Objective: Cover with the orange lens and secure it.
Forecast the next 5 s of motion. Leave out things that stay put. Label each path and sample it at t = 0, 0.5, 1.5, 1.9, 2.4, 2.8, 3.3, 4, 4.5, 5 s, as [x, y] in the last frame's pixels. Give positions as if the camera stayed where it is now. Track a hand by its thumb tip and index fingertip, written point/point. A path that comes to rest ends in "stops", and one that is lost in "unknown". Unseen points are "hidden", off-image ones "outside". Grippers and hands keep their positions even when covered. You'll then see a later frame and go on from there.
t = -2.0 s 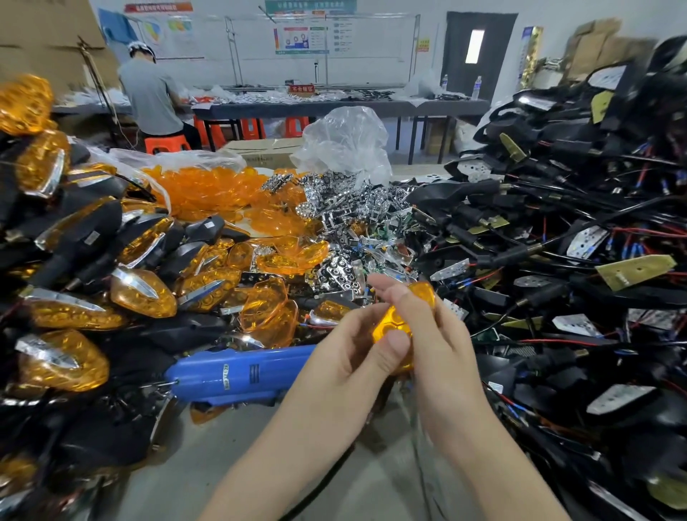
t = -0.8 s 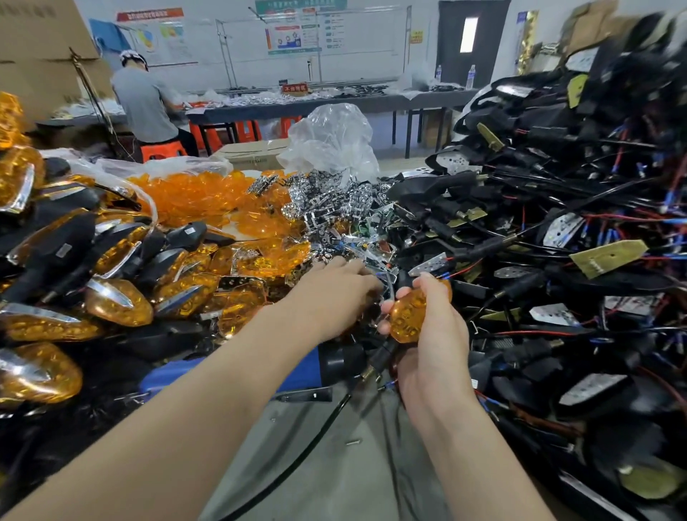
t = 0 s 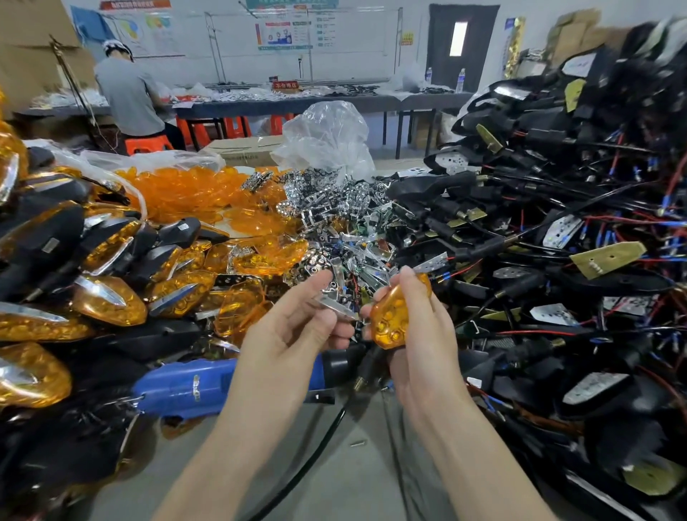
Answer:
black turn signal with orange lens and cable: [396, 315] [384, 316] [372, 315] [371, 314] [376, 312] [379, 311] [380, 310] [382, 311] [378, 306] [363, 308]
chrome reflective strip: [337, 307] [342, 313] [353, 300] [354, 305] [354, 316] [354, 326] hidden hidden [365, 296] [348, 311]
left hand: [332, 312]/[335, 273] [340, 314]/[338, 300] [349, 316]/[355, 304] [356, 316]/[352, 313] [362, 323]/[365, 311] [367, 324]/[367, 308] [368, 325]/[369, 312] [367, 326]/[370, 290] [354, 324]/[367, 290] [331, 306]/[361, 285]
right hand: [395, 268]/[383, 284] [352, 296]/[363, 290] [389, 272]/[354, 288] [359, 280]/[354, 296] [355, 291]/[360, 307] [362, 294]/[360, 304] [361, 300]/[356, 309] [370, 297]/[362, 298] [353, 314]/[359, 269] [366, 282]/[345, 263]

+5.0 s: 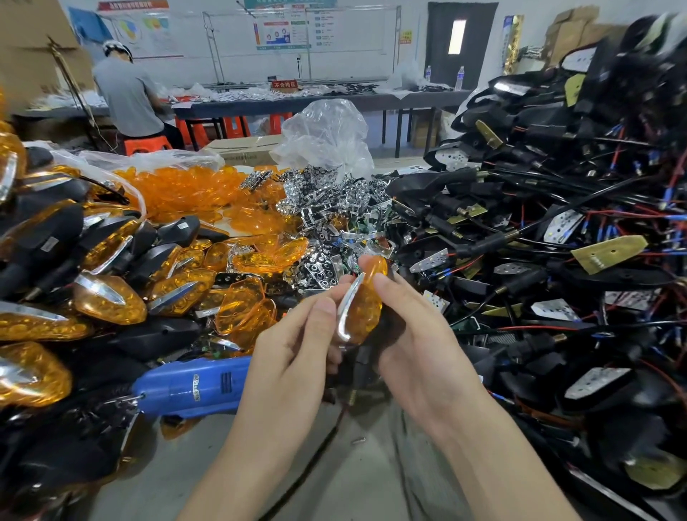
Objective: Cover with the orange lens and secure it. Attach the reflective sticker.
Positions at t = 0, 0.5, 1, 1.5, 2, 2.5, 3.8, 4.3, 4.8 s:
black turn signal with orange lens and cable: [363, 304] [390, 310] [392, 312] [391, 311] [373, 303] [398, 307] [415, 296] [412, 301] [418, 301]
chrome reflective strip: [348, 307] [369, 314] [372, 316] [374, 308] hidden hidden hidden hidden hidden
left hand: [331, 302]/[361, 281] [367, 323]/[380, 301] [368, 333]/[378, 302] [380, 329]/[389, 284] [391, 344]/[375, 306] [397, 341]/[394, 313] [307, 269]/[313, 260] [339, 283]/[341, 284] [287, 268]/[293, 264]
right hand: [366, 277]/[344, 260] [373, 275]/[359, 265] [384, 278]/[361, 265] [380, 274]/[371, 263] [374, 270]/[361, 256] [382, 270]/[377, 288] [424, 250]/[405, 266] [405, 260]/[400, 273] [447, 256]/[405, 273]

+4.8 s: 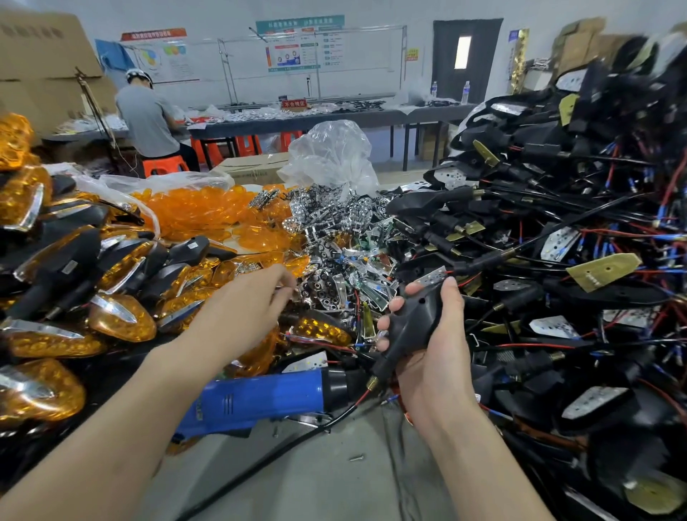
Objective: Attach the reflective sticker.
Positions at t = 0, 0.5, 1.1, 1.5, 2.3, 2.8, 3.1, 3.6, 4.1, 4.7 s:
black turn signal with orange lens and cable: [415, 319] [423, 323] [454, 338] [397, 361] [373, 373] [380, 365] [379, 365] [373, 366] [376, 364] [375, 359]
blue electric screwdriver: [270, 397] [270, 397] [270, 397] [270, 397] [270, 397] [258, 363] [253, 355] [249, 389] [223, 420] [223, 420]
left hand: [290, 286]/[296, 282] [334, 327]/[354, 336] [263, 481]/[274, 459] outside/[226, 455] outside/[225, 497] [248, 409]/[261, 374] [255, 392]/[259, 369] [266, 419]/[276, 393] [251, 444]/[275, 409] [257, 420]/[258, 415]
right hand: [443, 275]/[402, 291] [446, 274]/[412, 294] [445, 284]/[426, 303] [388, 297]/[364, 326] [363, 305]/[339, 340] [375, 304]/[349, 332] [372, 302]/[348, 332] [366, 307]/[341, 338] [368, 302]/[344, 335] [387, 300]/[356, 329]

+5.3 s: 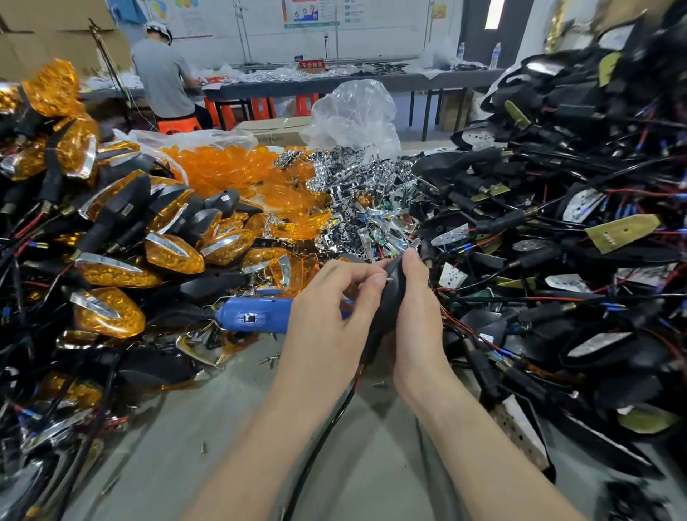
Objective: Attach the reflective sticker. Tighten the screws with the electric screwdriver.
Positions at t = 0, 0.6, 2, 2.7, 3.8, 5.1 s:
black turn signal with orange lens and cable: [389, 297] [396, 295] [417, 287] [380, 297] [382, 296] [391, 270]
blue electric screwdriver: [281, 316] [281, 316] [306, 276] [198, 257] [216, 261] [232, 276]
left hand: [377, 275]/[386, 278] [382, 278]/[385, 284] [329, 248]/[325, 258] [202, 224]/[213, 232] [231, 227]/[228, 232] [226, 237]/[225, 247]
right hand: [403, 253]/[364, 268] [403, 248]/[367, 270] [413, 239]/[391, 272] [390, 248]/[372, 269] [397, 250]/[379, 277] [388, 256]/[379, 268]

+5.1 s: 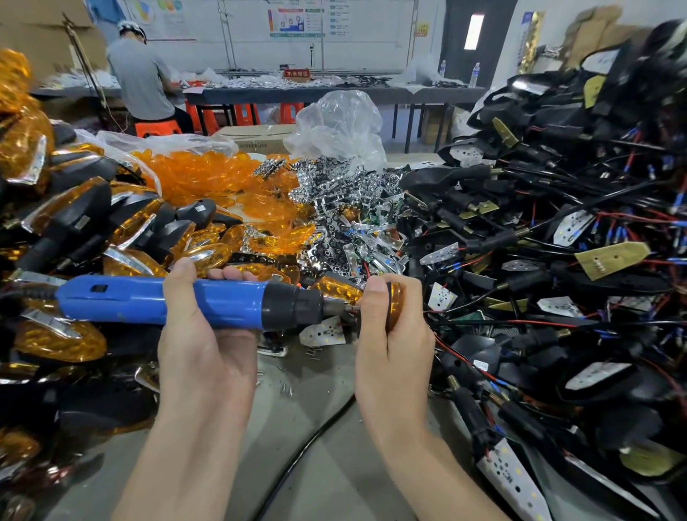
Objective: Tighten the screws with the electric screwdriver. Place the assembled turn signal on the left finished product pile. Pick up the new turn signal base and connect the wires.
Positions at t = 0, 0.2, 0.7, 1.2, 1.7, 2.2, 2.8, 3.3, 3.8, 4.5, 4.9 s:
black turn signal with orange lens and cable: [384, 306] [385, 307] [437, 313] [499, 310] hidden outside outside outside outside outside hidden
blue electric screwdriver: [199, 303] [199, 304] [185, 310] [287, 357] [276, 356] stops
black turn signal base with white LED board and wires: hidden hidden hidden hidden hidden hidden hidden [455, 226] [439, 174] [422, 132] [403, 311]
left hand: [194, 258]/[193, 267] [192, 259]/[188, 266] [158, 259]/[176, 276] [285, 319]/[292, 319] [176, 205]/[198, 266] outside [293, 184]/[299, 155] [450, 256]/[443, 219] [441, 172]/[443, 153] [365, 208]/[369, 192] [343, 347]/[334, 348]
right hand: [378, 283]/[367, 294] [373, 282]/[364, 293] [448, 255]/[423, 270] [473, 210]/[436, 241] [326, 49]/[248, 60] [217, 52]/[196, 55] [337, 175]/[327, 168] [498, 216]/[489, 195] [447, 180]/[462, 155] [418, 137]/[386, 131] [417, 276]/[401, 278]

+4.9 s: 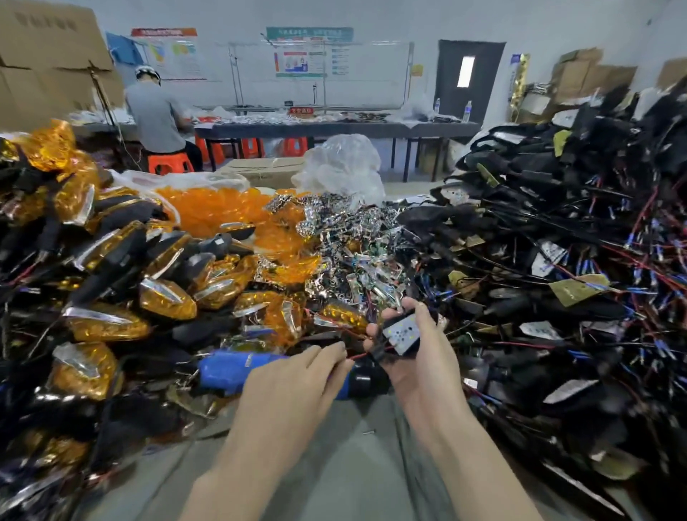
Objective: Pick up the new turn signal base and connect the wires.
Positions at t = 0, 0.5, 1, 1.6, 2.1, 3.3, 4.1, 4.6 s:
black turn signal base with white LED board and wires: [399, 334] [414, 328] [452, 325] [426, 330] [425, 329] [436, 326] [427, 334] [422, 334]
left hand: [348, 364]/[340, 366] [353, 377]/[351, 363] [351, 404]/[344, 395] [357, 377]/[355, 362] [363, 373]/[351, 349] [369, 356]/[361, 338] [344, 359]/[352, 350] [366, 373]/[359, 350]
right hand: [410, 303]/[397, 305] [432, 301]/[414, 299] [469, 305]/[448, 293] [446, 304]/[430, 304] [446, 306]/[427, 304] [457, 304]/[439, 303] [449, 312]/[431, 312] [444, 310]/[424, 308]

